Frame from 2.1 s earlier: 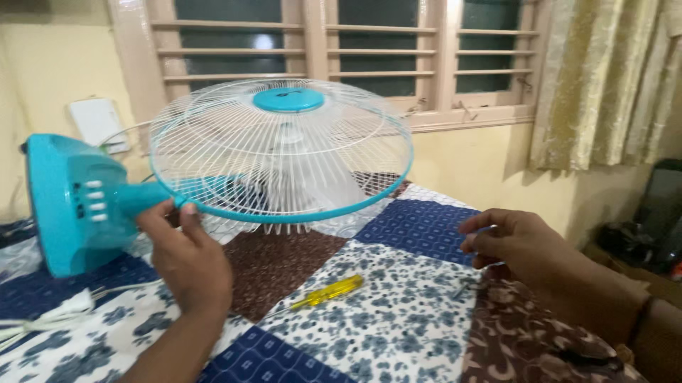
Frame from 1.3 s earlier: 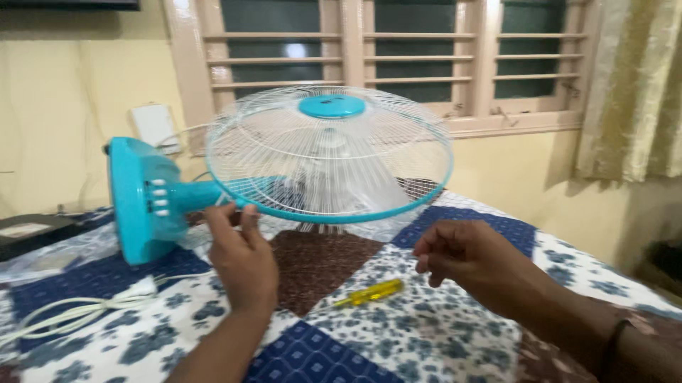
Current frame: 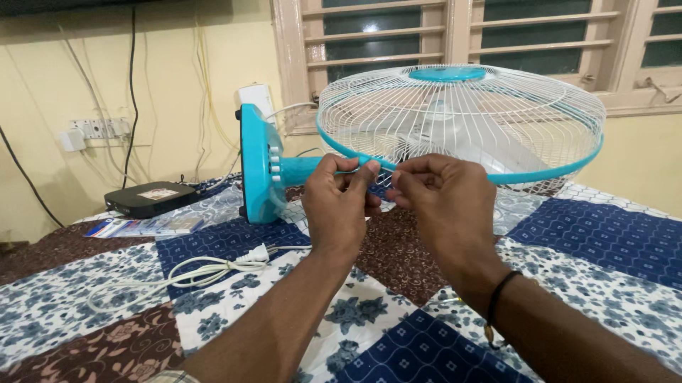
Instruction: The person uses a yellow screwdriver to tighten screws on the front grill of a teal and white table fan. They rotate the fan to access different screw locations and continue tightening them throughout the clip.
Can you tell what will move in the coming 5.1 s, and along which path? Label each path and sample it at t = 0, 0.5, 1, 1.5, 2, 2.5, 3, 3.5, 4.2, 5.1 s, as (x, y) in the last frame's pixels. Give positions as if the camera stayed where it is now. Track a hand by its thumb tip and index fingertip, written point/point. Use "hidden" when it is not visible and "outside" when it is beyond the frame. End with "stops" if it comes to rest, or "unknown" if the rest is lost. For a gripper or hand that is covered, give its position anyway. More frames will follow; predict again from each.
right hand: (398, 177)/(396, 174) (389, 174)/(388, 173) (384, 166)/(394, 169) (389, 177)/(389, 176) (385, 178)/(387, 180) (385, 176)/(391, 177) (388, 176)/(392, 178) (390, 170)/(392, 177) (396, 182)/(392, 190) (389, 181)/(385, 187)

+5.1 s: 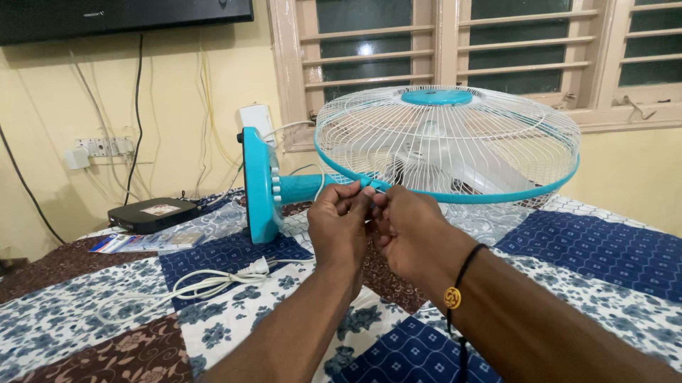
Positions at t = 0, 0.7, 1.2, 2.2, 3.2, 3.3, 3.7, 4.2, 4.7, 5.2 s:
yellow screwdriver: (499, 292) (499, 292) (493, 269) (484, 227) (453, 207) (452, 206) (450, 203) stops
small metal screw: (379, 190) (382, 198) (379, 205) hidden hidden hidden hidden hidden hidden hidden
left hand: (370, 188)/(368, 189) (373, 194)/(370, 195) (370, 197)/(366, 195) (373, 176)/(367, 176) (371, 178)/(366, 177) stops
right hand: (386, 196)/(382, 201) (390, 198)/(386, 209) (376, 213)/(377, 224) (478, 241)/(475, 254) (446, 220)/(442, 205) stops

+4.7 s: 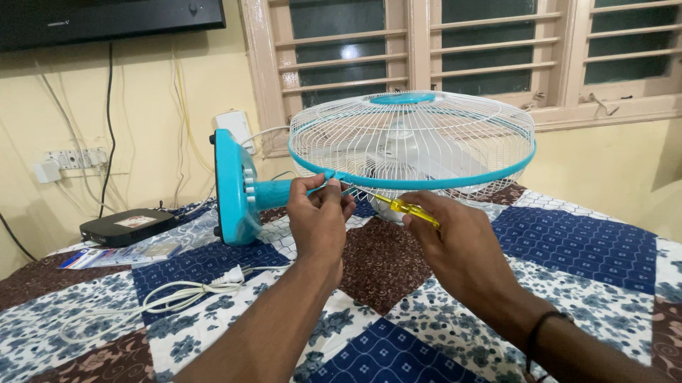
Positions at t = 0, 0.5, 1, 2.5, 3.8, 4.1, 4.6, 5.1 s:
yellow screwdriver: (397, 205) (396, 203) (392, 209) (388, 210) (384, 213) (383, 210) (392, 195) (379, 213)
left hand: (334, 181)/(328, 178) (335, 183)/(329, 179) (335, 183)/(331, 182) (334, 184)/(331, 183) (333, 188)/(330, 185) (332, 185)/(331, 185) (339, 185)/(334, 186) (325, 200)/(327, 185)
right hand: (405, 218)/(404, 205) (407, 216)/(404, 203) (408, 201)/(389, 233) (403, 205)/(382, 225) (400, 208)/(390, 226) (397, 201)/(384, 222) (398, 199)/(409, 213) (388, 206)/(377, 231)

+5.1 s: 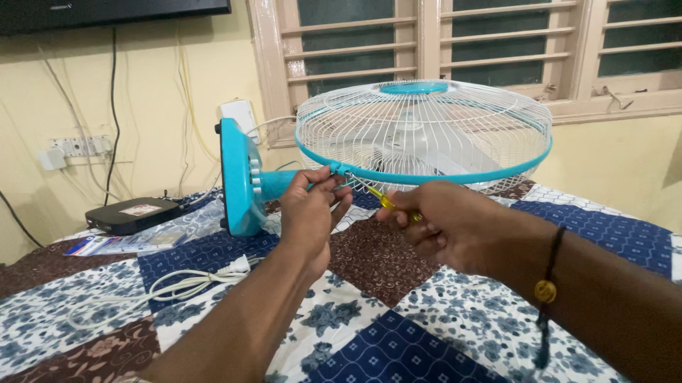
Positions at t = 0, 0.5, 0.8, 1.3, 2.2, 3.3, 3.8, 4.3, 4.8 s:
yellow screwdriver: (388, 202) (383, 205) (388, 199) (402, 184) (392, 179) (387, 196) (389, 198) (416, 182) (388, 178)
left hand: (331, 189)/(334, 173) (335, 181)/(332, 177) (346, 179)/(339, 170) (346, 171)/(338, 172) (350, 158)/(334, 165) (343, 167)/(334, 169) (342, 165)/(333, 169) (335, 164)/(323, 164) (337, 156)/(326, 156)
right hand: (397, 195)/(385, 221) (387, 195)/(390, 210) (391, 210)/(396, 217) (403, 196)/(410, 202) (393, 183)/(402, 172) (398, 192)/(399, 209) (408, 198)/(385, 209) (424, 196)/(422, 186) (396, 190)/(396, 178)

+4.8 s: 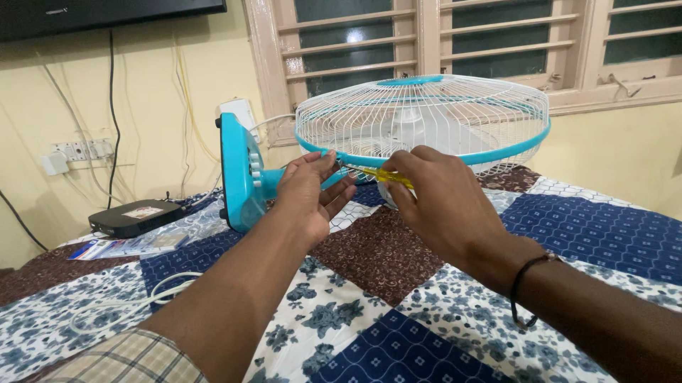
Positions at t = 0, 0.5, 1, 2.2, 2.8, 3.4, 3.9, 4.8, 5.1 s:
left hand: (331, 154)/(321, 155) (333, 155)/(323, 155) (330, 156)/(323, 160) (311, 151)/(324, 160) (316, 155)/(324, 160) (321, 154)/(322, 159) (321, 156)/(321, 164) (328, 162)/(324, 166) (322, 160)/(325, 166)
right hand: (391, 188)/(391, 175) (387, 185)/(386, 174) (386, 180)/(384, 182) (390, 191)/(392, 185) (387, 190)/(387, 178) (385, 186)/(383, 176) (389, 182)/(387, 175) (381, 183)/(386, 188) (383, 180)/(381, 199)

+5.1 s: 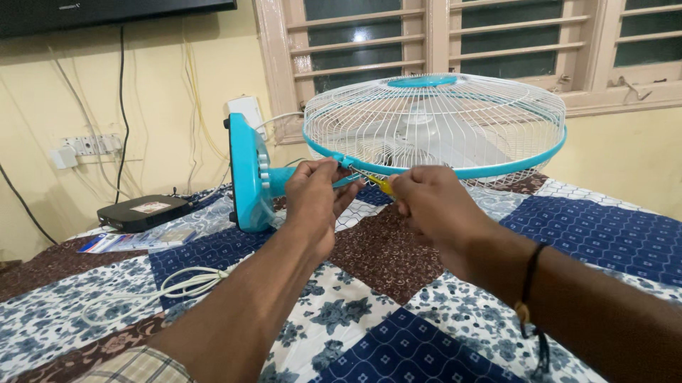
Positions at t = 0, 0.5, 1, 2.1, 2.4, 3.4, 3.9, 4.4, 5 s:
yellow screwdriver: (386, 187) (385, 193) (391, 181) (383, 200) (385, 199) (390, 187) (389, 201) (394, 190) (403, 178)
left hand: (331, 161)/(334, 166) (336, 157)/(340, 168) (334, 156)/(343, 167) (335, 161)/(342, 172) (337, 160)/(345, 170) (336, 162)/(345, 169) (337, 162)/(347, 167) stops
right hand: (392, 182)/(390, 201) (399, 196)/(379, 200) (391, 186)/(398, 198) (389, 199)/(376, 202) (391, 188)/(394, 201) (400, 186)/(408, 205) (405, 201)/(382, 209) (393, 196)/(398, 209) (406, 189)/(417, 181)

